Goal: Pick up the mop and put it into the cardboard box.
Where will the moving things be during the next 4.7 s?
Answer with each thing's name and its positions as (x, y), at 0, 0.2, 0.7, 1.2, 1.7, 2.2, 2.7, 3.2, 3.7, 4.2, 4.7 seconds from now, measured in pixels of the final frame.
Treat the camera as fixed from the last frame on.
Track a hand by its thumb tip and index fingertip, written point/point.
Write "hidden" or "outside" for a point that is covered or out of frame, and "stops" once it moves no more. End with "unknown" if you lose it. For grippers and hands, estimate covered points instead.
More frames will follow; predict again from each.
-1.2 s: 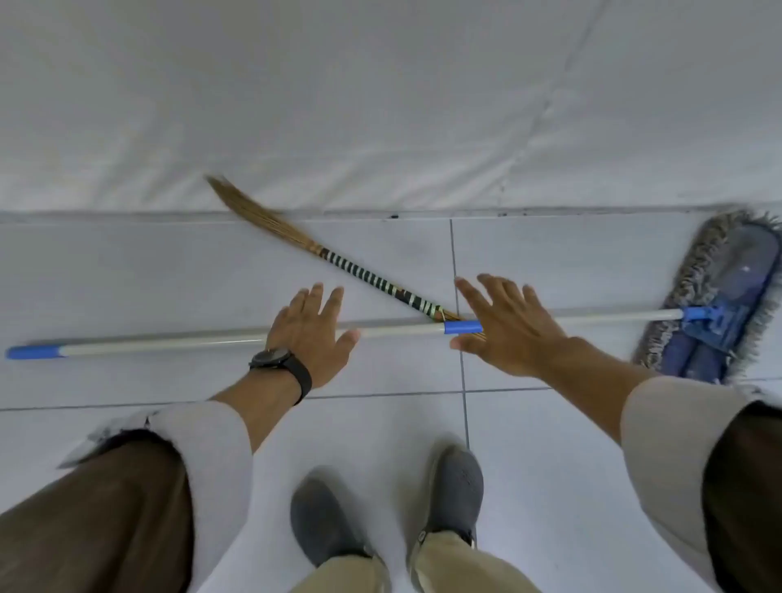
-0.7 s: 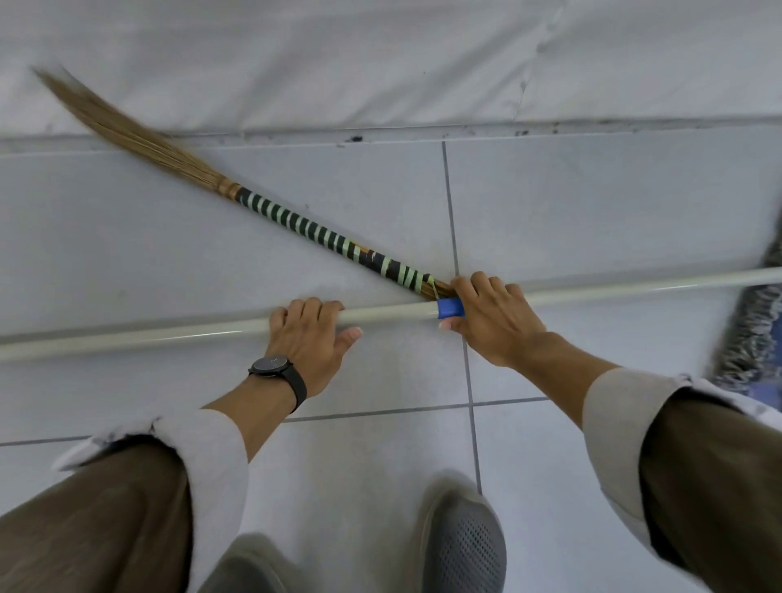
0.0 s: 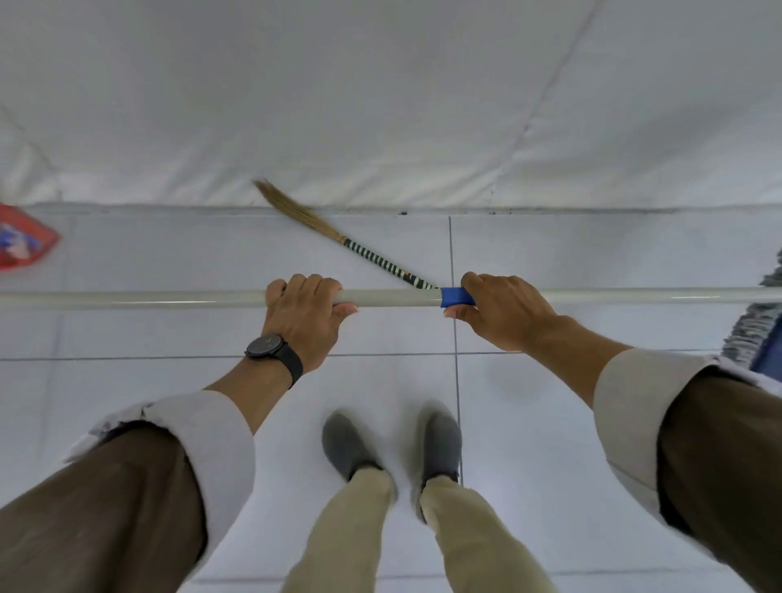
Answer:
blue flat mop with white handle: (455, 296) (432, 293) outside outside hidden outside outside outside outside outside outside
left hand: (348, 300)/(334, 299) (218, 337)/(206, 335) unknown
right hand: (448, 305)/(478, 298) (401, 342)/(485, 317) unknown

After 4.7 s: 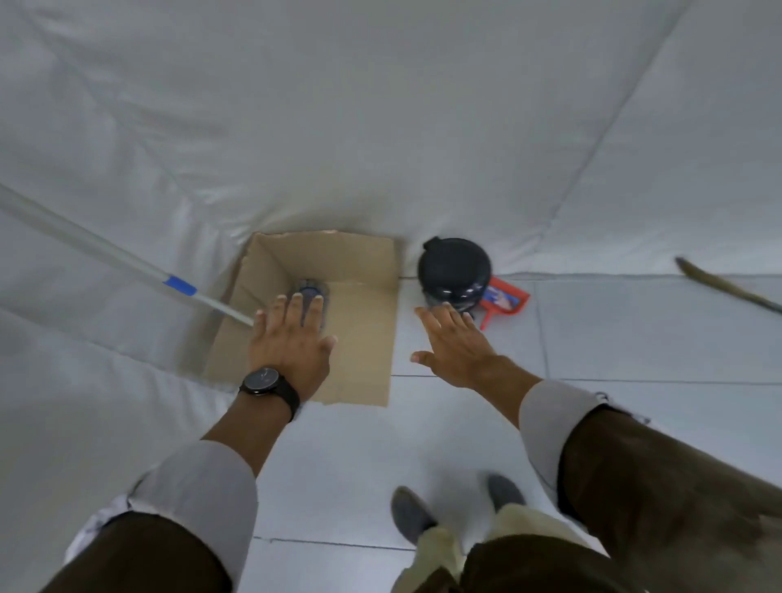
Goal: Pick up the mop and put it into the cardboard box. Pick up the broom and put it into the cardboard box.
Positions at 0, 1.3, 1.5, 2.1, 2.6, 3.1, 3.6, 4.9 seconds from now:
straw broom with striped handle: (748, 296) (748, 296) (748, 296) (757, 323) outside outside (730, 290) (321, 382)
left hand: (341, 340)/(324, 301) outside outside outside outside outside outside (313, 373)/(308, 373)
right hand: (422, 357)/(432, 308) outside outside outside outside outside outside (331, 327)/(318, 334)

